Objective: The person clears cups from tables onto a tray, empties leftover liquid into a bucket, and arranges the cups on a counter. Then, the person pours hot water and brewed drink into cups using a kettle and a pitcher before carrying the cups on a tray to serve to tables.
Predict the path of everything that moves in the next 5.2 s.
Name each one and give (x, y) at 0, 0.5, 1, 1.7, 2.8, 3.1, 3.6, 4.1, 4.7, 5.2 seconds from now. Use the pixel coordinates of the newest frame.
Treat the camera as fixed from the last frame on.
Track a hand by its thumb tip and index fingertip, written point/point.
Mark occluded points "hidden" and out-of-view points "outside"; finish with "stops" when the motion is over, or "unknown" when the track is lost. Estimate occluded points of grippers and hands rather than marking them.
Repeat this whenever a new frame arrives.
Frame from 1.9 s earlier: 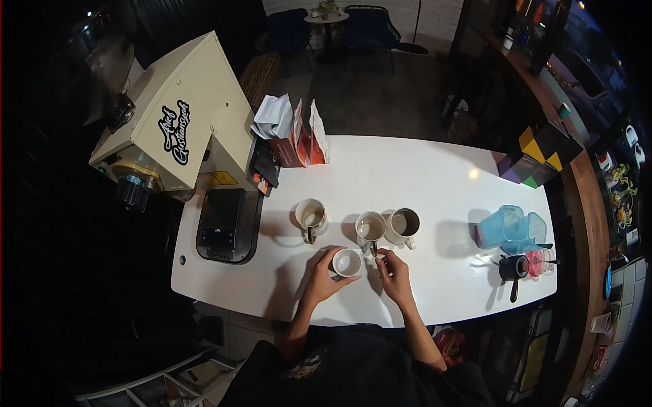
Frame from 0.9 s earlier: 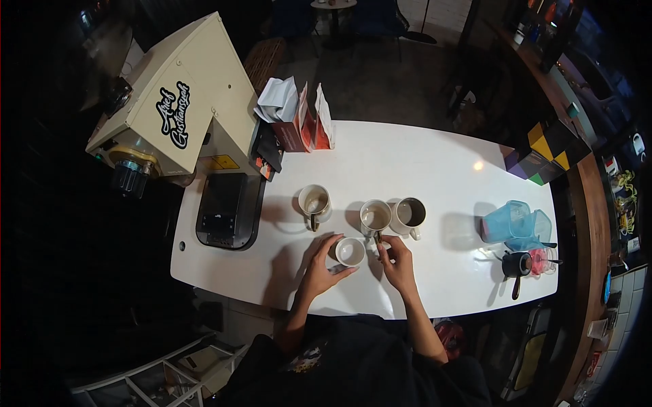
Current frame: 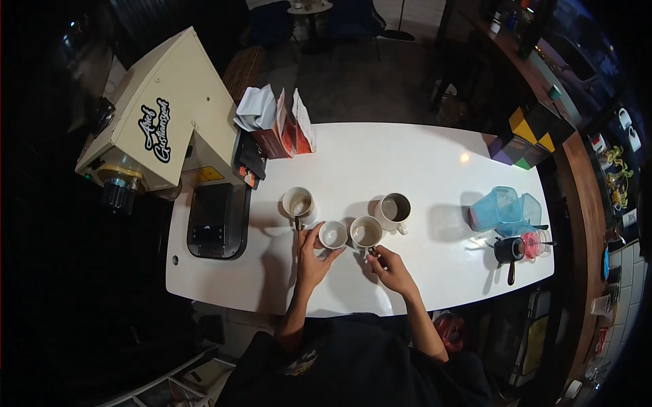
cream mug with gold handle: (366, 233) (374, 247) (407, 259) (437, 260) (494, 257) stops
black gooseneck kettle: (509, 250) (509, 250) (509, 250) (509, 250) (528, 257) (531, 253) (543, 250) (548, 249) stops
left hand: (340, 247)/(323, 222) (344, 241)/(324, 217) (375, 270)/(369, 255) (448, 277)/(444, 248) (502, 268)/(500, 244) (494, 269)/(493, 244) stops
right hand: (368, 254)/(373, 256) (379, 263)/(389, 263) (412, 277)/(418, 276) (505, 284)/(508, 281) (532, 276)/(544, 254) (534, 276)/(544, 250) (544, 276)/(554, 248) (547, 276)/(558, 248) stops

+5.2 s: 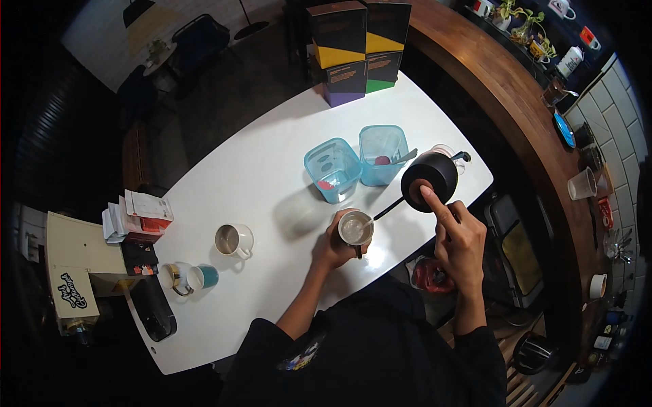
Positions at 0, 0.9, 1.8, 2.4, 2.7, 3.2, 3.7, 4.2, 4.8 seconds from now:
cream mug with gold handle: (356, 229) (356, 229) (355, 229) (354, 230) (354, 231) (391, 319) (444, 383) (480, 400) (501, 393)
black gooseneck kettle: (429, 182) (420, 189) (407, 207) (405, 199) (405, 198) (405, 198) (405, 198) (405, 198) hidden
translucent plastic pitcher: hidden hidden hidden hidden hidden outside outside outside (470, 405)
left hand: (372, 241)/(357, 212) (371, 240)/(356, 210) (372, 242)/(355, 213) (376, 240)/(363, 214) (376, 244)/(365, 218) (399, 336)/(408, 312) (434, 396)/(449, 384) outside/(480, 401) (491, 401)/(503, 395)
right hand: (444, 222)/(429, 186) (435, 223)/(418, 189) (416, 228)/(424, 193) (404, 220)/(423, 191) (423, 249)/(442, 232) (438, 364)/(447, 364) outside outside outside

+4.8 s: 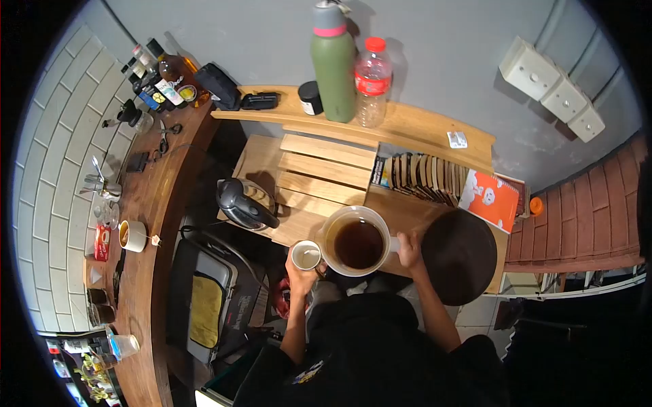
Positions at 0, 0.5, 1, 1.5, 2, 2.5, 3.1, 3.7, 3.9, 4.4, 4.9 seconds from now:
cream mug with gold handle: (307, 255) (286, 250) (283, 247) (274, 250) (272, 250) (272, 250) (273, 253) (270, 258) (271, 256) (289, 242) (296, 238)
translucent plastic pitcher: (356, 241) (330, 242) (312, 242) (297, 243) (292, 244) (283, 243) (273, 248) (269, 250) (274, 250) (337, 237) (371, 241)
left hand: (325, 258)/(308, 242) (297, 256)/(288, 236) (293, 253)/(284, 233) (279, 254)/(272, 237) (278, 254)/(268, 237) (275, 256)/(268, 237) (280, 254)/(269, 240) (277, 259)/(266, 246) (278, 259)/(268, 244) (295, 246)/(290, 227) (313, 247)/(303, 226)
right hand: (398, 232)/(398, 240) (370, 237)/(374, 240) (347, 232)/(353, 238) (329, 229)/(331, 229) (316, 225)/(325, 231) (306, 225)/(314, 232) (291, 228)/(306, 241) (287, 230)/(301, 243) (299, 229)/(311, 241) (390, 223)/(390, 227) (424, 237)/(421, 238)

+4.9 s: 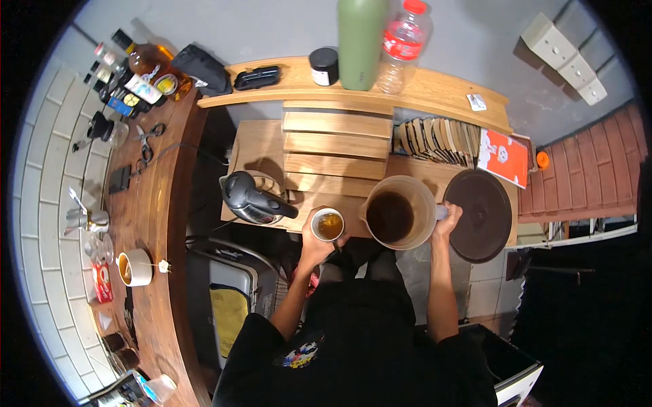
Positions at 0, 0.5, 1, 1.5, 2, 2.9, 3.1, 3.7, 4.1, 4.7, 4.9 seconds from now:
cream mug with gold handle: (328, 225) (360, 252) (431, 265) (490, 220) (490, 211) (481, 220) (490, 232) (539, 291) (556, 318) (565, 331) (564, 336)
round dark brown serving tray: (478, 216) (478, 216) (478, 216) (478, 216) (478, 216) (482, 227) (491, 237) (537, 297) (555, 320) (565, 332) (563, 337)
left hand: (349, 232)/(333, 210) (382, 254)/(364, 234) (447, 265)/(431, 251) (498, 233)/(494, 212) (497, 223)/(492, 201) (465, 198)/(456, 195) (474, 205)/(466, 203) (539, 264)/(536, 264) (566, 290)/(560, 288) (581, 310)/(576, 306) (580, 318)/(575, 314)
right hand: (450, 201)/(447, 202) (437, 197)/(433, 201) (480, 229)/(479, 228) (495, 256)/(495, 256) (496, 240)/(498, 239) (503, 253)/(497, 256) (509, 266)/(501, 271) (540, 327)/(534, 325) (548, 350)/(546, 345) (548, 361)/(544, 359) (545, 363)/(539, 362)

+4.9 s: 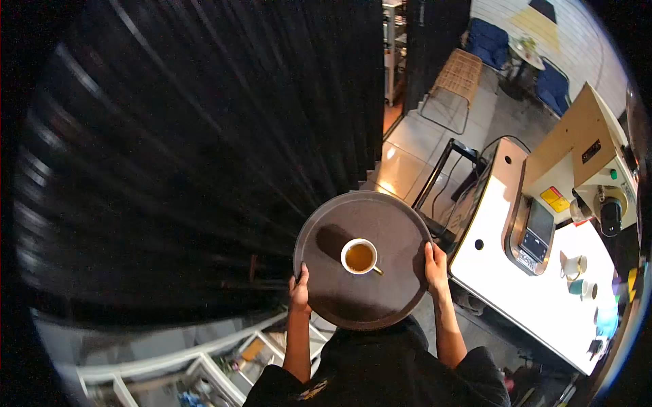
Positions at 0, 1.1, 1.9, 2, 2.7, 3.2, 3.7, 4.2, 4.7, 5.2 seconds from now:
cream mug with gold handle: (359, 256) (412, 122) (459, 78) (465, 75) (503, 69) (525, 70) (532, 67) (538, 58) (535, 49) (527, 47)
round dark brown serving tray: (363, 259) (415, 130) (458, 84) (465, 80) (503, 73) (524, 72) (532, 69) (539, 61) (535, 51) (529, 49)
left hand: (303, 262)/(304, 263) (381, 102)/(384, 109) (439, 60)/(439, 64) (447, 58)/(447, 63) (488, 53)/(486, 56) (509, 55)/(508, 59) (519, 53)/(519, 56) (525, 49)/(527, 52) (524, 40)/(524, 44) (519, 39)/(519, 43)
right hand: (426, 243)/(424, 243) (463, 149)/(458, 156) (492, 106)/(486, 111) (497, 101)/(491, 105) (529, 93)/(528, 98) (545, 85)/(544, 92) (551, 84)/(550, 88) (555, 68)/(553, 71) (550, 58)/(548, 60) (549, 55)/(542, 53)

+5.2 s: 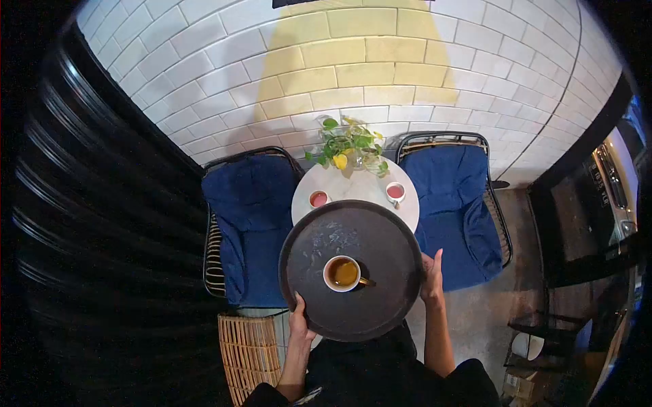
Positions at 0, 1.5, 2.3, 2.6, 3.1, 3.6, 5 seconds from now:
cream mug with gold handle: (342, 274) (327, 248) (340, 211) (345, 215) (389, 172) (396, 186) (392, 186)
round dark brown serving tray: (350, 270) (330, 240) (346, 233) (347, 234) (335, 246) stops
small white cup of pink drink: (395, 192) (365, 191) (361, 174) stops
left hand: (298, 292)/(307, 285) (298, 267)/(301, 268) (313, 256)/(314, 259) (315, 257)/(317, 261) (305, 270)/(312, 272) stops
right hand: (440, 247)/(409, 246) (357, 197)/(373, 181) (344, 231)/(335, 197) (352, 230)/(342, 203) (384, 185)/(390, 164) (387, 194)/(398, 180) (357, 195)/(360, 171)

